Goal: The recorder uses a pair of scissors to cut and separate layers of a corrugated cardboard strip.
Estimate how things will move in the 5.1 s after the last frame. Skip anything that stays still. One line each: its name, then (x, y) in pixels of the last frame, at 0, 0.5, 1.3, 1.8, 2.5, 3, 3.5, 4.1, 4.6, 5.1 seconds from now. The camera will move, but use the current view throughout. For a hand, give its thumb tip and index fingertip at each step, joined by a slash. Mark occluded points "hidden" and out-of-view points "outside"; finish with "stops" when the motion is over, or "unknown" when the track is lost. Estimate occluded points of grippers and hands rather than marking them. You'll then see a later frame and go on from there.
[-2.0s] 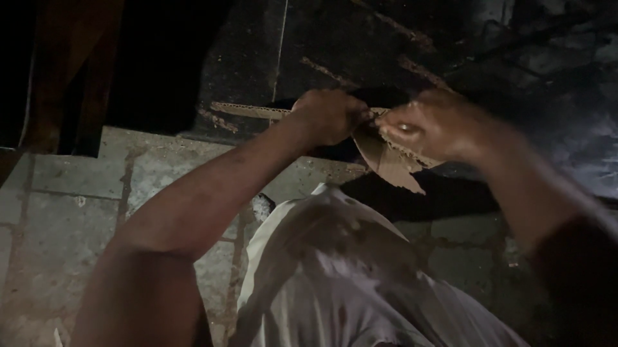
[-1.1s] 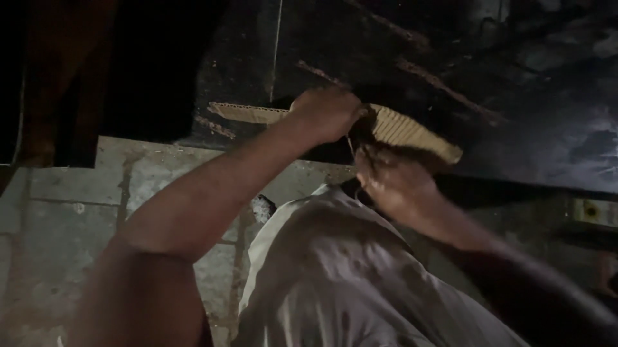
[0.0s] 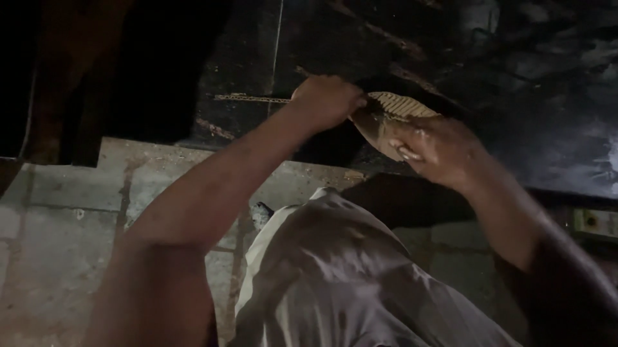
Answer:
corrugated cardboard strip: (372, 106) (370, 108) (371, 98) (370, 103) (377, 112) (380, 111) (394, 123) (389, 115) stops
metal scissors: (394, 133) (395, 82) (364, 136) (404, 128) (404, 105) (382, 170) (427, 150) (428, 122) (393, 173) (422, 144)
left hand: (361, 102)/(353, 100) (356, 98)/(350, 95) (346, 95)/(352, 91) (345, 100)/(347, 92) (366, 107)/(364, 99) (358, 103)/(349, 96) (369, 110)/(371, 107) (371, 113)/(366, 99) (370, 102)/(364, 94) (370, 103)/(365, 90)
right hand: (401, 155)/(391, 128) (388, 94)/(393, 83) (367, 145)/(371, 138) (406, 140)/(403, 127) (397, 117)/(399, 110) (384, 188)/(384, 166) (436, 167)/(424, 152) (423, 130)/(423, 123) (398, 189)/(395, 168) (424, 160)/(416, 143)

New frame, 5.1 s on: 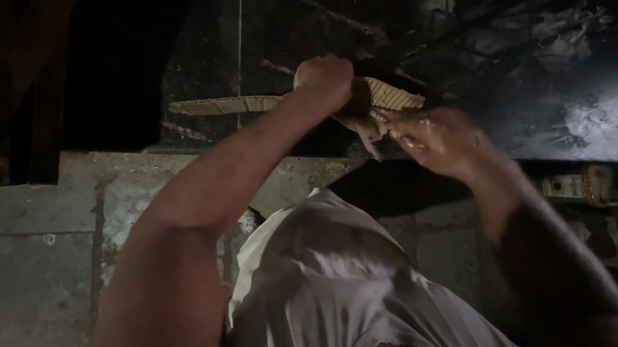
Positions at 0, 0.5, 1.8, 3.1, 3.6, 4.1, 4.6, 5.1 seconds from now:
corrugated cardboard strip: (361, 98) (362, 101) (361, 103) (359, 115) (361, 100) stops
metal scissors: (396, 127) (385, 98) (387, 83) (381, 80) (389, 132) (393, 105) (376, 95) (387, 96)
right hand: (399, 142)/(390, 127) (379, 104)/(383, 102) (380, 91)/(383, 88) (377, 90)/(386, 92) (398, 154)/(388, 142) (388, 113)/(386, 109) (368, 103)/(376, 105) (375, 100)/(378, 101)

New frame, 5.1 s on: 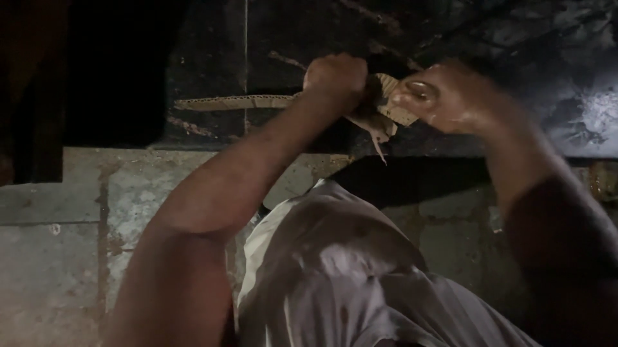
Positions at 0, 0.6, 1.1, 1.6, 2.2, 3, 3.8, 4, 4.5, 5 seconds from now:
corrugated cardboard strip: (373, 96) (370, 98) (373, 98) (375, 93) (374, 98) (371, 102) (337, 92) (332, 94) (331, 97) (330, 90)
metal scissors: (406, 93) (398, 89) (399, 87) (382, 136) (418, 137) (398, 95) (392, 132) (418, 117) (387, 109) (367, 105)
left hand: (356, 84)/(351, 76) (361, 89)/(348, 78) (363, 89)/(351, 82) (352, 84)/(347, 79) (353, 90)/(347, 79) (357, 91)/(350, 85) (327, 91)/(304, 101) (320, 93)/(306, 91) (325, 86)/(305, 94) (330, 78)/(306, 95)
right hand: (394, 98)/(395, 98) (391, 96)/(396, 91) (390, 98)/(392, 95) (382, 141)/(380, 131) (421, 154)/(408, 142) (387, 105)/(385, 109) (406, 152)/(391, 133) (425, 130)/(413, 123) (394, 124)/(383, 116) (392, 116)/(372, 115)

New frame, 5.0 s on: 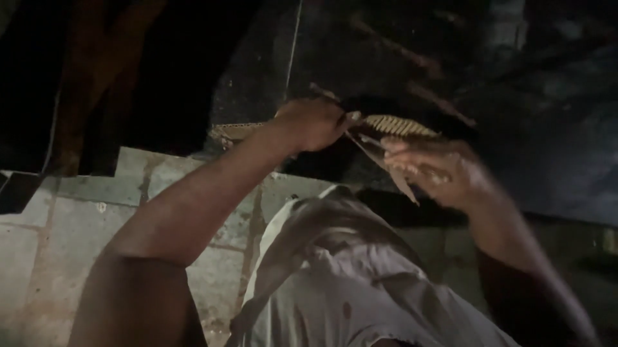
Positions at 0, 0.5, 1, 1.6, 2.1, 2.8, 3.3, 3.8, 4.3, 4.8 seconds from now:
corrugated cardboard strip: (357, 127) (355, 130) (356, 137) (350, 154) (359, 139) (347, 149) (347, 144) (343, 140) (354, 128) (359, 119)
metal scissors: (388, 150) (375, 120) (375, 166) (377, 165) (381, 200) (369, 147) (370, 157) (367, 154) (371, 197) (401, 138)
left hand: (358, 117)/(335, 128) (346, 129)/(342, 112) (346, 143)/(344, 140) (346, 161)/(347, 157) (351, 137)/(338, 141) (339, 156)/(341, 153) (338, 144)/(342, 148) (335, 146)/(341, 143) (342, 127)/(343, 126) (347, 118)/(348, 108)
right hand: (412, 164)/(393, 160) (366, 130)/(364, 130) (385, 186)/(370, 173) (395, 187)/(376, 175) (380, 206)/(370, 188) (364, 158)/(365, 152) (367, 161)/(362, 156) (363, 162)/(355, 154) (366, 204)/(363, 183) (403, 156)/(390, 128)

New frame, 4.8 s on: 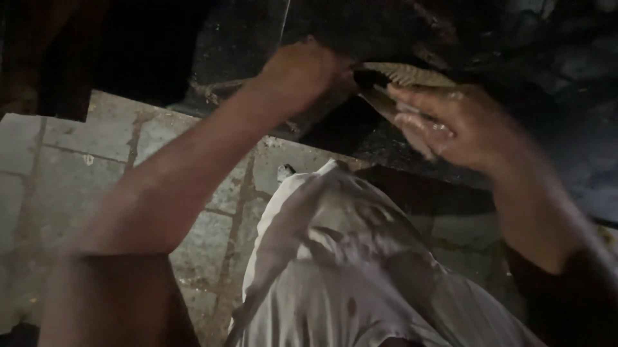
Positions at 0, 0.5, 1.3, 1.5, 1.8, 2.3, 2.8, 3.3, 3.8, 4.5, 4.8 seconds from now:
corrugated cardboard strip: (357, 77) (366, 87) (364, 63) (369, 66) (371, 69) (367, 72) (367, 77) (366, 77) (365, 87) (358, 90) (349, 89)
metal scissors: (401, 102) (395, 72) (374, 96) (368, 135) (384, 136) (407, 98) (394, 52) (414, 111) (410, 78) (381, 73) (372, 77)
left hand: (344, 74)/(347, 63) (357, 80)/(354, 73) (345, 75)/(356, 65) (357, 59)/(357, 56) (356, 60)/(364, 49) (358, 70)/(357, 65) (354, 70)/(350, 68) (363, 65)/(356, 62) (356, 80)/(353, 81) (345, 81)/(344, 76) (335, 75)/(337, 71)
right hand: (400, 123)/(390, 90) (389, 82)/(394, 73) (372, 102)/(379, 83) (371, 137)/(374, 115) (382, 133)/(384, 106) (399, 101)/(395, 83) (383, 63)/(394, 66) (408, 120)/(403, 98) (409, 85)/(404, 70) (376, 83)/(372, 76) (371, 85)/(380, 85)

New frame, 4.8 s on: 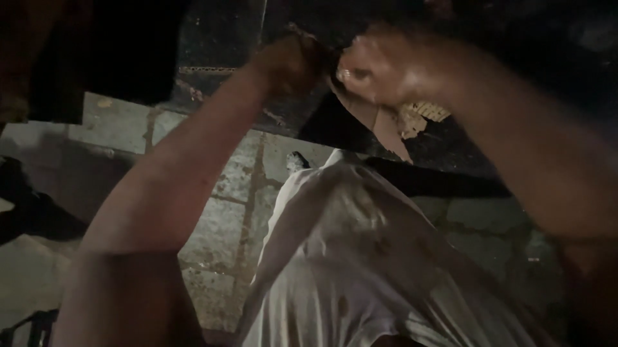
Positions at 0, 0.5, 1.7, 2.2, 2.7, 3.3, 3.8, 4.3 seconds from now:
corrugated cardboard strip: (336, 83) (354, 66) (334, 58) (328, 53) (322, 75) (323, 67) (329, 73) (326, 72)
metal scissors: (351, 71) (366, 149) (381, 33) (350, 34) (321, 35) (404, 41) (394, 28) (387, 22)
left hand: (319, 69)/(323, 65) (336, 53)/(333, 48) (292, 60)/(284, 43) (280, 50)/(284, 41) (296, 52)/(296, 44) (291, 60)/(300, 54) (294, 61)/(305, 48) (294, 64)/(294, 55)
right hand: (350, 80)/(361, 79) (359, 146)/(359, 120) (381, 35)/(371, 26) unknown

